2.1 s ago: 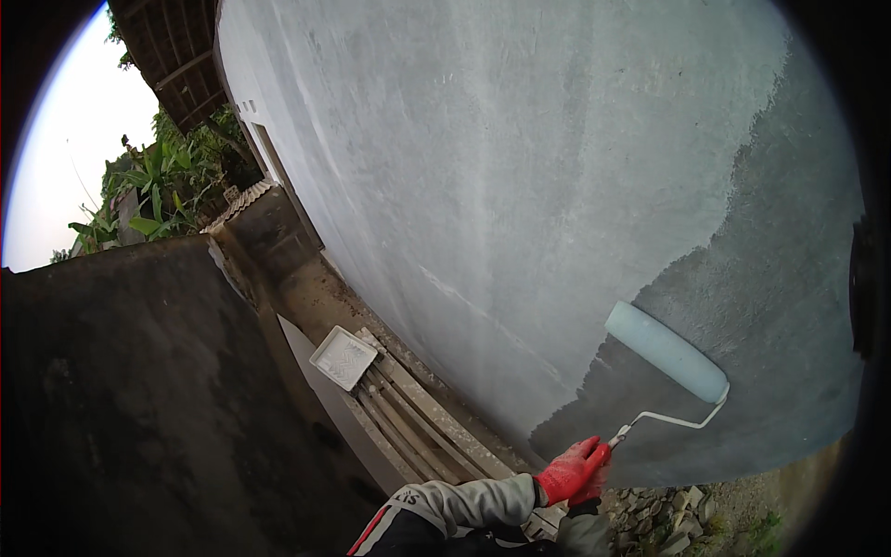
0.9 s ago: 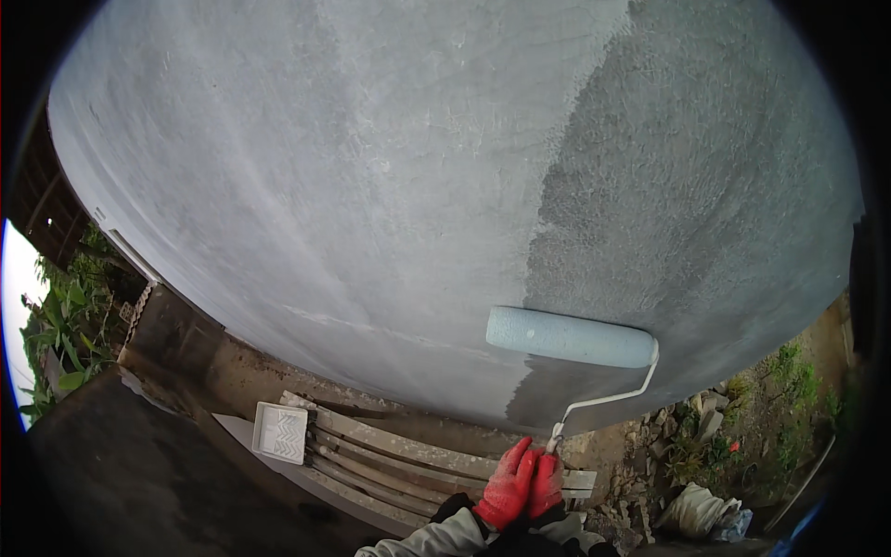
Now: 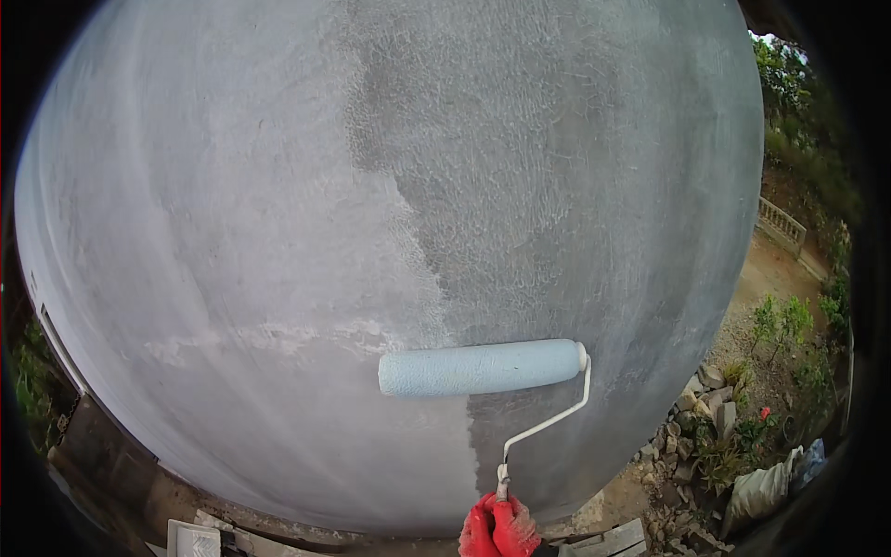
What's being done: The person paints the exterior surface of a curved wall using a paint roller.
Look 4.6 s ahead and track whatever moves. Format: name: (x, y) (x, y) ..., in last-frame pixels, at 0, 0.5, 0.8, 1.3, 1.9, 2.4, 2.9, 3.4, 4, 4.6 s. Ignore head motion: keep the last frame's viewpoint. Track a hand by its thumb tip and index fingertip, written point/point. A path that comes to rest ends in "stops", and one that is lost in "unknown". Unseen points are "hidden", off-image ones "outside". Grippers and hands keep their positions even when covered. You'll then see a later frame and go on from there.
paint roller with light blue sleeve: (482, 369) outside hidden (580, 345) (619, 13) outside (600, 281) (656, 185) (627, 228) (715, 156)
left hand: (488, 509)/(508, 503) (481, 514)/(480, 485) (502, 511)/(507, 486) (517, 524)/(524, 496) (540, 510)/(536, 491) (548, 515)/(540, 497) (567, 513)/(560, 489) (559, 518)/(552, 493) (521, 525)/(513, 502) (532, 525)/(535, 500)
right hand: (495, 500)/(488, 500) (587, 207)/(532, 251) outside/(629, 20) (585, 471)/(572, 482) (683, 220)/(655, 262) (683, 174)/(660, 213) (632, 428)/(613, 443) (656, 223)/(618, 252) (595, 394)/(557, 407) (697, 317)/(663, 340)

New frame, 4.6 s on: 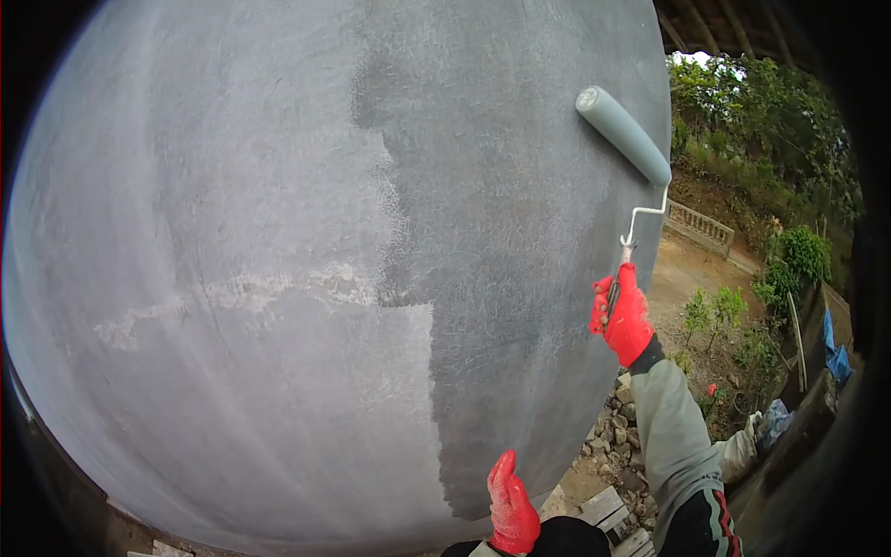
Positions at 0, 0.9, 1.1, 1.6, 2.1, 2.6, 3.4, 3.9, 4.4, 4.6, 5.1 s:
paint roller with light blue sleeve: (625, 135) (678, 81) (637, 172) (622, 256) (629, 276) (627, 291) (624, 224) (595, 255) (583, 269) (575, 119) (552, 270)
left hand: (516, 481)/(512, 457) (520, 467)/(517, 447) (532, 450)/(531, 431) (558, 453)/(559, 436) (555, 445)/(564, 434) (551, 444)/(563, 441) (585, 436)/(590, 428) (605, 402)/(592, 395) (623, 414)/(614, 409) (627, 379)/(621, 368) (572, 408)/(573, 400)
right hand: (627, 264)/(600, 289) (683, 173)/(662, 197) (655, 293)/(639, 314) (631, 363)/(619, 378) (642, 367)/(627, 385) (645, 377)/(632, 398) (651, 330)/(641, 342) (623, 367)/(613, 380) (622, 376)/(613, 387) (630, 262)/(618, 282) (591, 385)/(581, 397)

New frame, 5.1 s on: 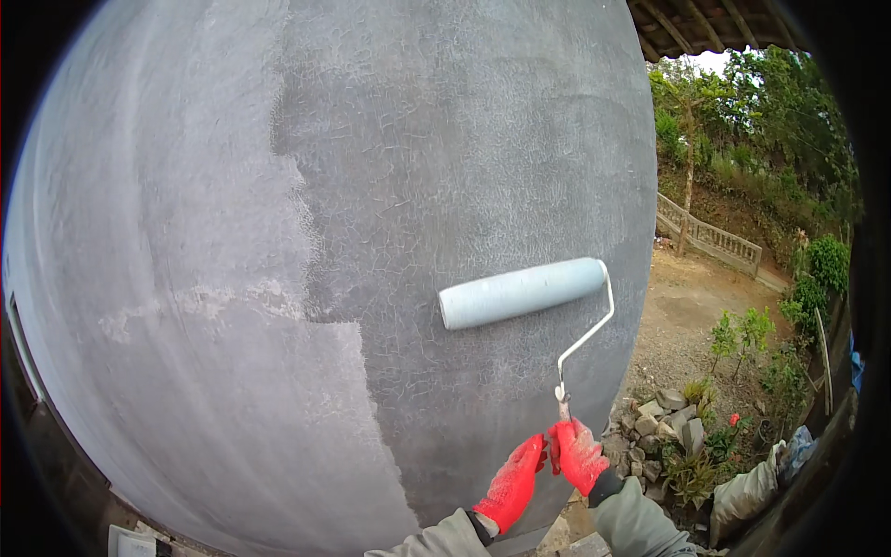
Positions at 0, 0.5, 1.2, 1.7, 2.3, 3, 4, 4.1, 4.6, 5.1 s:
paint roller with light blue sleeve: (522, 292) (514, 284) (476, 412) (415, 224) (438, 470) (415, 419) (445, 468) (444, 481) (468, 397) (487, 418)
left hand: (533, 447)/(541, 438) (548, 469)/(548, 457) (490, 492)/(503, 483) (449, 451)/(467, 436) (464, 542)/(466, 539) (468, 505)/(474, 500) (480, 538)/(481, 533) (479, 547)/(476, 544) (497, 493)/(500, 485) (497, 510)/(499, 504)
right hand: (562, 422)/(552, 435) (562, 424)/(551, 423) (509, 512)/(507, 508) (470, 413)/(453, 409) outside (458, 530)/(453, 521) (478, 550)/(463, 549) outside (487, 512)/(477, 504) (482, 531)/(470, 524)

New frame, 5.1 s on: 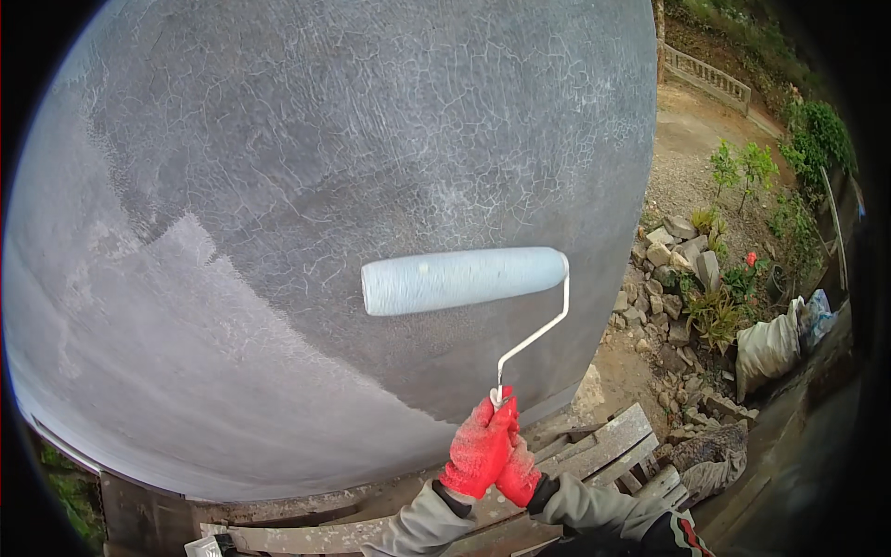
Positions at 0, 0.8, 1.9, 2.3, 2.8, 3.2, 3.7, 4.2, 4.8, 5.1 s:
paint roller with light blue sleeve: (465, 278) (512, 276) (595, 128) (567, 293) (585, 127) (584, 304) (602, 139) (596, 317) (598, 141) (591, 294)
left hand: (505, 407)/(507, 395) (521, 419)/(519, 406) (592, 441)/(593, 402) (592, 446)/(594, 409) (616, 427)/(621, 389) (626, 442)/(628, 406) (628, 438)/(631, 404) (629, 447)/(630, 414) stops
right hand: (494, 432)/(480, 422) (518, 425)/(499, 424) (622, 326)/(610, 339) (616, 401)/(607, 414) (652, 303)/(640, 319) (639, 396)/(633, 411) (670, 301)/(661, 319) (654, 390)/(652, 409) (676, 303)/(669, 318) (650, 386)/(647, 404)

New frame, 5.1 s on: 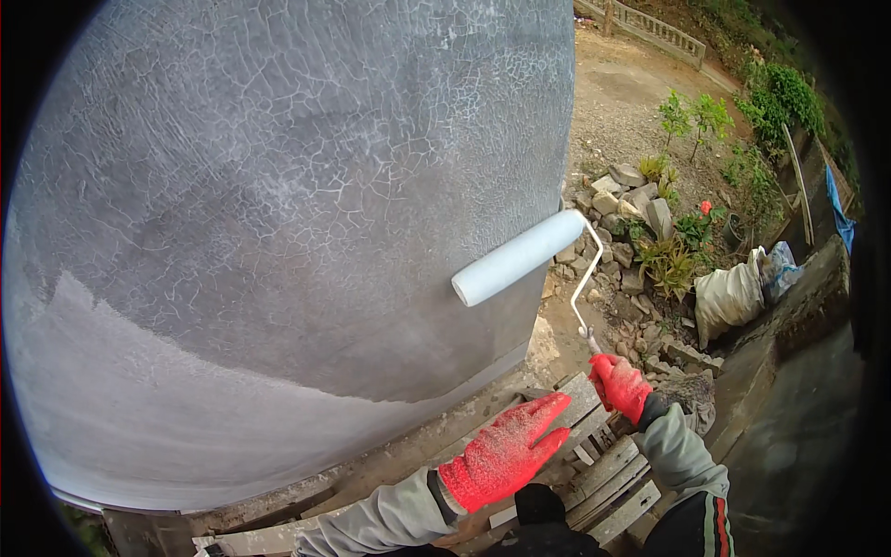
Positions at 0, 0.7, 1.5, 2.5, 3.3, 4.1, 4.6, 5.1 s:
paint roller with light blue sleeve: (519, 258) (472, 200) (452, 306) (386, 261) (187, 150) (234, 255) (364, 366) (394, 391)
left hand: (562, 436)/(563, 398) (564, 424)/(564, 389) (510, 439)/(511, 414) (431, 423)/(440, 403) (348, 426)/(360, 398) (336, 449)/(323, 424) (321, 466)/(321, 444) (337, 462)/(336, 441)
right hand: (595, 358)/(593, 376) (593, 348)/(589, 363) (531, 416)/(528, 426) (470, 411)/(472, 416) (350, 380)/(352, 394) (370, 441)/(371, 448) (436, 474)/(441, 486) (438, 458)/(444, 473)

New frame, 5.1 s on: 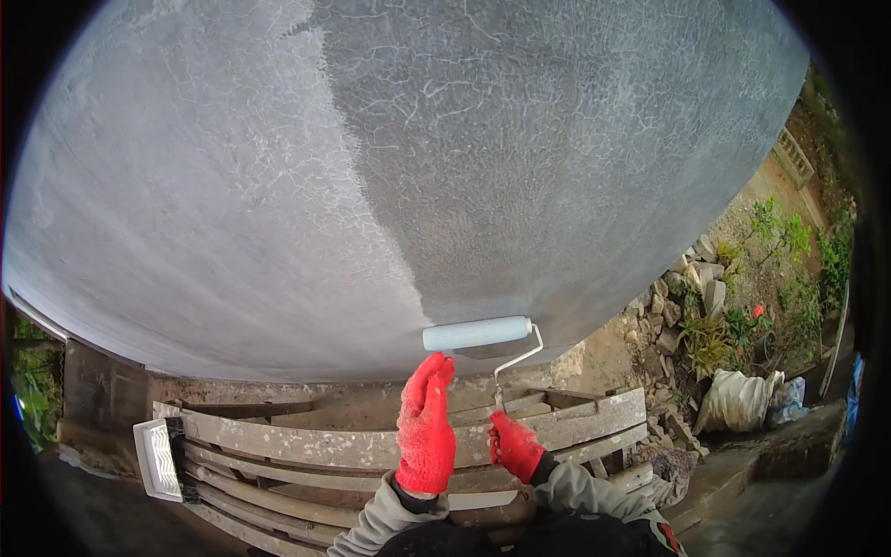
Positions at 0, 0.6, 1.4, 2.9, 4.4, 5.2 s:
paint roller with light blue sleeve: (477, 333) (481, 306) (496, 228) (476, 286) (552, 254) (559, 321)
left hand: (433, 382)/(435, 359) (426, 384)/(428, 363) (553, 378)/(547, 354) (512, 398)/(506, 374) (528, 378)/(548, 342) (520, 381)/(542, 349)
right hand: (492, 415)/(489, 433) (505, 432)/(503, 447) (533, 416)/(520, 423) (489, 423)/(479, 434) (590, 404)/(581, 420) (575, 400)/(569, 420)

